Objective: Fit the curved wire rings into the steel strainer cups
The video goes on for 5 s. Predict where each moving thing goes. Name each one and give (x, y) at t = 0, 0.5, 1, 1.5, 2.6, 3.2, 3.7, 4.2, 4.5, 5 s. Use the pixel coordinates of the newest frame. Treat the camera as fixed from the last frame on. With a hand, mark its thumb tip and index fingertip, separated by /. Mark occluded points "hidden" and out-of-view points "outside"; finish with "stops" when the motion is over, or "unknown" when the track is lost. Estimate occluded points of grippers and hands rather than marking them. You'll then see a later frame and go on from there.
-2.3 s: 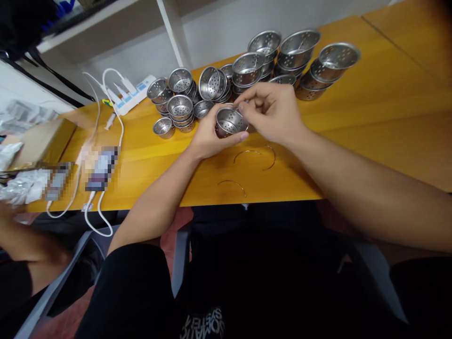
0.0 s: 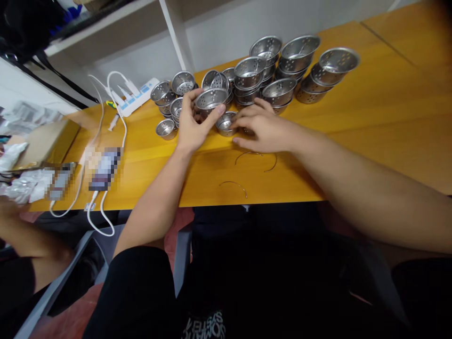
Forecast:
steel strainer cup: (211, 103) (229, 120) (228, 109) stops
steel strainer cup: (253, 122) (253, 122) (254, 122) (232, 119) (222, 111) (220, 114) (214, 104) (210, 109) (208, 103) (211, 108)
curved wire ring: (246, 153) (246, 153) (246, 153) (246, 153) (250, 149) (247, 152) (237, 132) (235, 126) (237, 118) (247, 99)
left hand: (218, 114)/(210, 85) (229, 135)/(222, 106) (222, 124)/(219, 118) (237, 136)/(233, 108) (233, 125)/(220, 93) (235, 130)/(223, 96) (230, 120)/(214, 82) (226, 123)/(208, 88) (221, 123)/(202, 82) (223, 129)/(207, 89)
right hand: (231, 139)/(222, 132) (251, 108)/(239, 112) (254, 125)/(253, 125) (239, 129)/(241, 125) (257, 148)/(254, 148) (253, 154)/(256, 154) (246, 140)/(240, 136) (234, 131)/(235, 133) (234, 124)/(238, 124) (238, 104)/(245, 104)

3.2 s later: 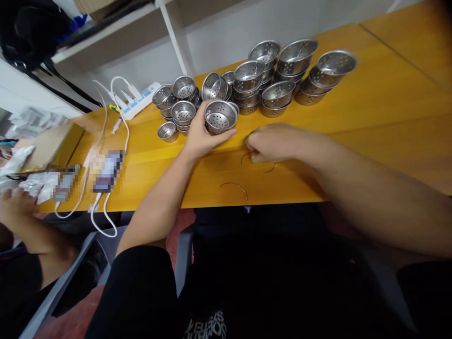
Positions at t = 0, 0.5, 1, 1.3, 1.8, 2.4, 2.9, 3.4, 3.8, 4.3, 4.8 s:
steel strainer cup: (220, 117) (215, 107) (211, 112) (210, 106) (213, 111) (215, 115) (214, 117) (222, 114) (231, 123) (235, 124) (229, 123)
curved wire ring: (248, 153) (237, 134) (236, 128) (238, 121) (247, 101) (251, 97) (249, 98) (244, 108) (248, 117) (241, 116) (236, 126)
left hand: (236, 132)/(223, 99) (231, 122)/(215, 85) (227, 125)/(209, 92) (221, 125)/(203, 86) (224, 131)/(208, 92) (228, 132)/(212, 95) (230, 131)/(216, 99) (233, 127)/(217, 92) (242, 137)/(229, 103) (249, 146)/(237, 106) (242, 139)/(233, 106)
right hand: (254, 156)/(257, 156) (246, 142)/(240, 137) (234, 133)/(236, 135) (234, 126)/(238, 126) (238, 107)/(245, 106) (240, 102)/(244, 101) (245, 101)/(243, 104) (235, 109)/(238, 111) (229, 115)/(236, 115) (227, 118)/(235, 118) (232, 134)/(242, 123)

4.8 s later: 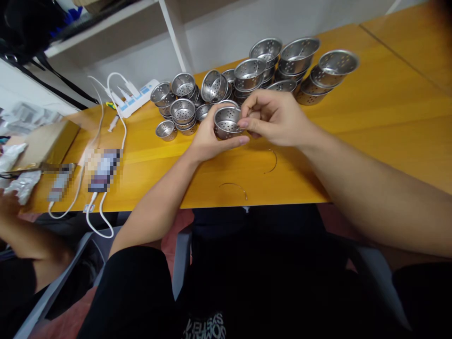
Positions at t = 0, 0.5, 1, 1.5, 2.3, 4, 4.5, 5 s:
steel strainer cup: (229, 122) (228, 123) (224, 118) (224, 120) (226, 114) (250, 119) stops
steel strainer cup: (229, 75) (229, 75) (229, 75) (229, 75) (229, 75) (229, 75) (229, 76) (210, 48)
curved wire ring: (237, 125) (234, 126) (233, 115) hidden hidden hidden hidden hidden
left hand: (242, 139)/(233, 106) (242, 140)/(232, 107) (239, 134)/(226, 104) (233, 140)/(226, 102) (235, 133)/(221, 100) (208, 107)/(213, 125) (186, 111)/(212, 120) (214, 112)/(187, 80)
right hand: (233, 134)/(243, 123) (231, 138)/(241, 125) (231, 120)/(229, 114) (228, 134)/(221, 132) (231, 133)/(236, 126) unknown

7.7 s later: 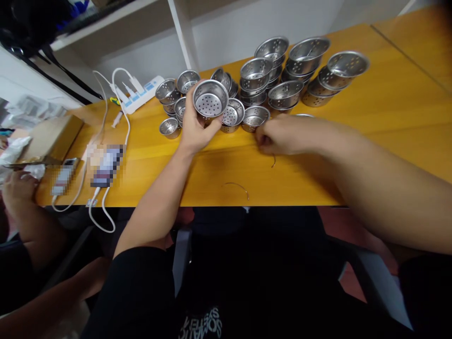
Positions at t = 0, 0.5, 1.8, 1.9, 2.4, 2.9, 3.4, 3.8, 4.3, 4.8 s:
steel strainer cup: (210, 100) (216, 108) (218, 110) (225, 112) (233, 119) (229, 116) (231, 117) (230, 115) (234, 119) (238, 125)
curved wire ring: (274, 157) (259, 151) (248, 119) (250, 118) (255, 126) (260, 122) (258, 124) (259, 122) (258, 126) (245, 121)
left hand: (227, 118)/(208, 76) (229, 130)/(212, 90) (227, 131)/(217, 90) (231, 132)/(220, 92) (243, 141)/(231, 96) (237, 134)/(230, 98) (242, 140)/(227, 95) (239, 134)/(235, 93) (235, 139)/(233, 102) (250, 148)/(239, 106)
right hand: (263, 145)/(264, 150) (262, 154)/(267, 153) (236, 118)/(240, 115) (236, 116)/(243, 112) (233, 110)/(238, 109) (236, 101)/(247, 103) (233, 105)/(243, 106) (236, 99)/(248, 102) (232, 110)/(241, 111) (227, 115)/(237, 115)

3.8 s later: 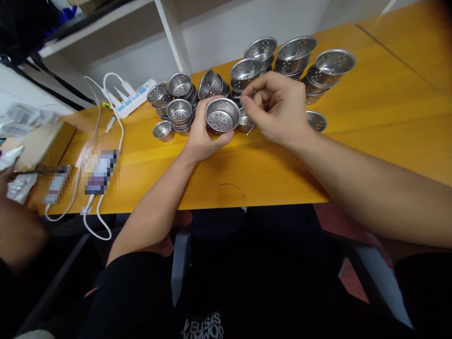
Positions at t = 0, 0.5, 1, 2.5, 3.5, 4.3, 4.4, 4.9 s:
steel strainer cup: (222, 116) (227, 120) (233, 126) (220, 123) (249, 108) (253, 107) stops
steel strainer cup: (315, 121) (315, 121) (315, 121) (315, 121) (315, 121) (315, 121) (309, 124) (253, 116)
curved wire ring: (251, 122) (250, 127) (237, 122) (230, 119) hidden hidden hidden hidden
left hand: (233, 135)/(226, 94) (229, 140)/(225, 103) (245, 148)/(231, 107) (233, 141)/(224, 111) (224, 125)/(219, 103) (226, 126)/(222, 109) (225, 126)/(221, 109) (236, 147)/(230, 108)
right hand: (226, 101)/(239, 103) (223, 112)/(233, 112) (219, 116)/(229, 117) (223, 128)/(228, 121) (241, 120)/(248, 123) (270, 112)/(275, 101) (276, 120)/(278, 108) (244, 124)/(261, 110)

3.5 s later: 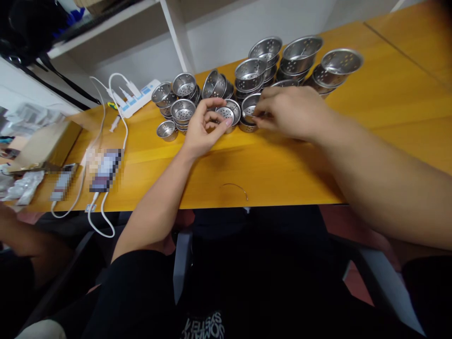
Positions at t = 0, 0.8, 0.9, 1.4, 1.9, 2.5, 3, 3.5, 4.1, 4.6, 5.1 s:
steel strainer cup: (317, 122) (317, 122) (314, 123) (258, 115) (212, 107) (213, 114) (210, 109) (209, 112) (218, 114) (230, 119) (233, 120)
curved wire ring: (237, 186) (237, 186) (237, 186) (237, 186) (237, 186) (250, 159) (238, 149) (237, 129) (242, 106) (240, 113) (239, 115)
left hand: (227, 125)/(222, 103) (229, 126)/(225, 109) (229, 126)/(225, 109) (239, 147)/(233, 108) (225, 131)/(203, 87) (224, 137)/(211, 100) (224, 131)/(203, 91) (224, 130)/(206, 94) (233, 136)/(215, 93) (244, 143)/(228, 100) (245, 142)/(231, 103)
right hand: (244, 119)/(251, 123) (274, 112)/(279, 101) (280, 120)/(282, 108) (247, 124)/(265, 110) (235, 177)/(245, 170) (259, 157)/(260, 158) (246, 154)/(248, 151) (235, 135)/(239, 128) (231, 111)/(241, 111) (230, 114)/(229, 109) (227, 113)/(232, 112)

